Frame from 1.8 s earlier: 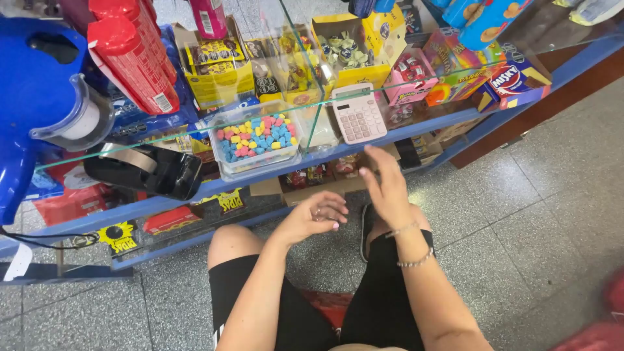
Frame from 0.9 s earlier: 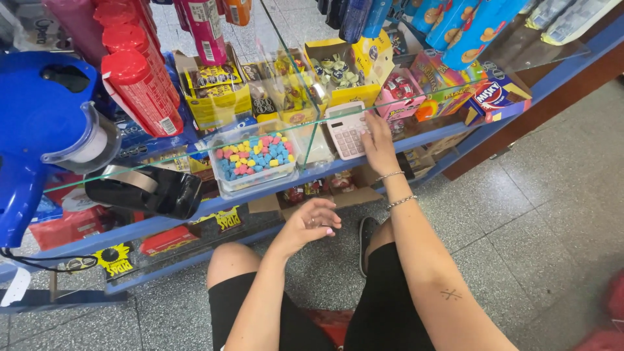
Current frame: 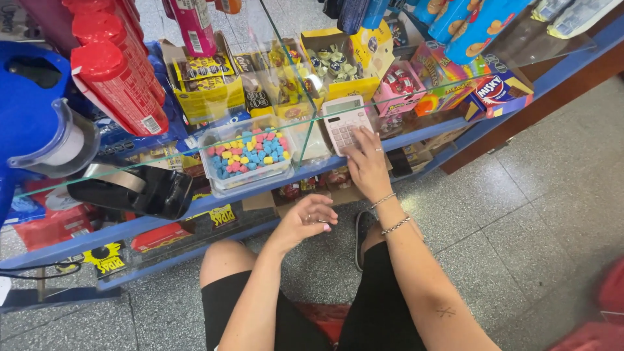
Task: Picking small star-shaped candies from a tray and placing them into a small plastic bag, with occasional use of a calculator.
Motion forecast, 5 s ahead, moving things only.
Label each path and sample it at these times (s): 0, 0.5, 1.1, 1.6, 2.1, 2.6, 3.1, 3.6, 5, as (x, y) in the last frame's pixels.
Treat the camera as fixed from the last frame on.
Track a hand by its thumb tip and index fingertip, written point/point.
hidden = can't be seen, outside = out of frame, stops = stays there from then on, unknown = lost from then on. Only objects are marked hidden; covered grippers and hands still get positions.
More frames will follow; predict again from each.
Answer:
right hand: (349, 154)/(343, 151) (366, 141)/(360, 128) (356, 147)/(349, 136) (350, 141)/(344, 128) (384, 142)/(377, 138) (379, 149)/(374, 141) (370, 131)/(368, 117) (367, 129)/(360, 115) (368, 141)/(367, 126)

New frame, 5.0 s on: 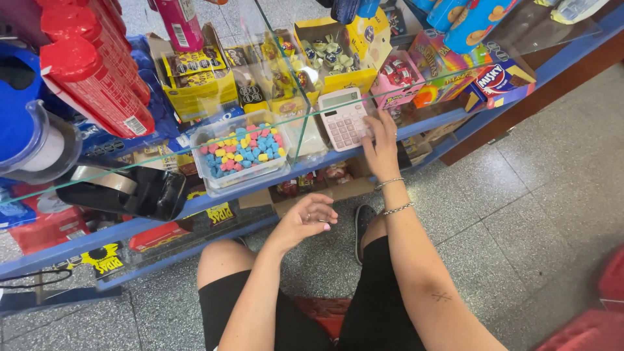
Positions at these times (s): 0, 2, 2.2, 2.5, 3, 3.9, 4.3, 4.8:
small clear plastic bag: (316, 214) (317, 212) (316, 213) (305, 211) (268, 204) (266, 204) (266, 203) (259, 204)
left hand: (329, 229)/(332, 201) (330, 226)/(333, 202) (327, 224)/(329, 197) (317, 225)/(318, 195) (284, 214)/(274, 186) (285, 210)/(272, 183) (280, 215)/(272, 187) (277, 215)/(264, 184)
right hand: (366, 136)/(364, 119) (404, 214)/(448, 312) unknown

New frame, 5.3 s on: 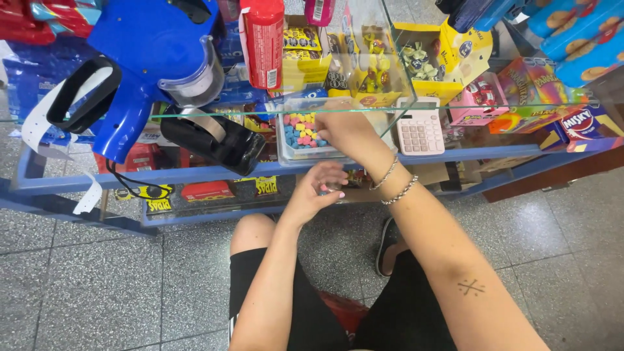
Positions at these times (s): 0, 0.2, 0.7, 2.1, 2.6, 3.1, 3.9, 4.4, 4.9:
right hand: (327, 136)/(323, 132) (323, 137)/(323, 133) (337, 173)/(335, 170) (343, 131)/(342, 125) (337, 145)/(338, 141) (348, 129)/(343, 126) (332, 132)/(334, 131) (352, 132)/(355, 135) (334, 128)/(337, 121)

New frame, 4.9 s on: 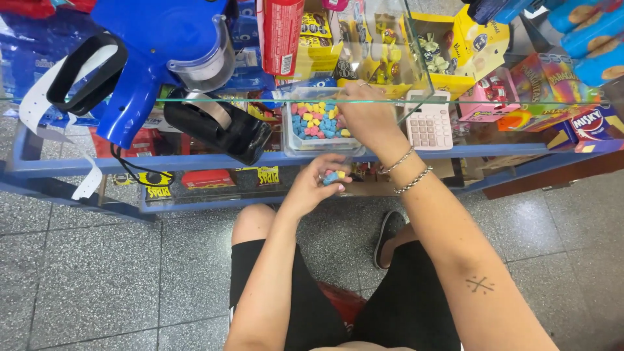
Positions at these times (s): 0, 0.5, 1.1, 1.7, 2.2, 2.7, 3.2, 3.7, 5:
small clear plastic bag: (333, 175) (339, 178) (358, 184) (368, 188) (365, 185) stops
left hand: (344, 191)/(342, 156) (351, 194)/(350, 160) (355, 194)/(360, 173) (364, 196)/(364, 174) (356, 183)/(357, 178) (353, 175)/(357, 176) (356, 180)/(358, 177) stops
right hand: (344, 119)/(347, 113) (348, 159)/(349, 156) (376, 179)/(377, 172) (376, 185)/(374, 184) (375, 191)/(374, 184) (382, 182)/(376, 184) (384, 181)/(378, 182) (463, 128)/(464, 115) (458, 134)/(453, 128)

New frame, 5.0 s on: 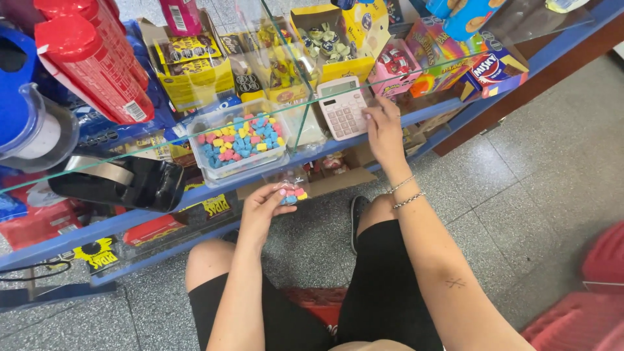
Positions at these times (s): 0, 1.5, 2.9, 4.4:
small clear plastic bag: (293, 189) (294, 188) (293, 189) (278, 183)
left hand: (283, 191)/(287, 185) (286, 190)/(288, 184) (293, 201)/(288, 179) (281, 199)/(272, 173)
right hand: (370, 116)/(363, 112) (382, 131)/(375, 122) (374, 135)/(370, 127) (253, 118)/(252, 125)

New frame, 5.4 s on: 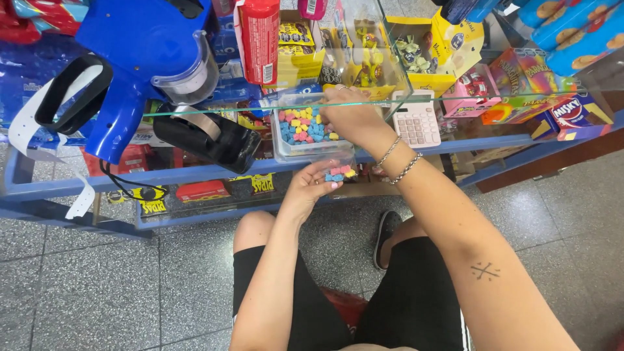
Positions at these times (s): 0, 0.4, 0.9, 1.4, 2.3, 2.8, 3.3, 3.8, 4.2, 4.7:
yellow star candy: hidden hidden hidden hidden hidden hidden (318, 134) (348, 149) (343, 160) (342, 155)
right hand: (333, 129)/(333, 126) (330, 122)/(333, 120) (342, 152)/(342, 148) (348, 154)/(347, 149) (346, 154)/(346, 150) (311, 125)/(305, 124) (323, 137)/(324, 131) (357, 149)/(354, 146) (354, 159)/(349, 155) (352, 156)/(349, 153)

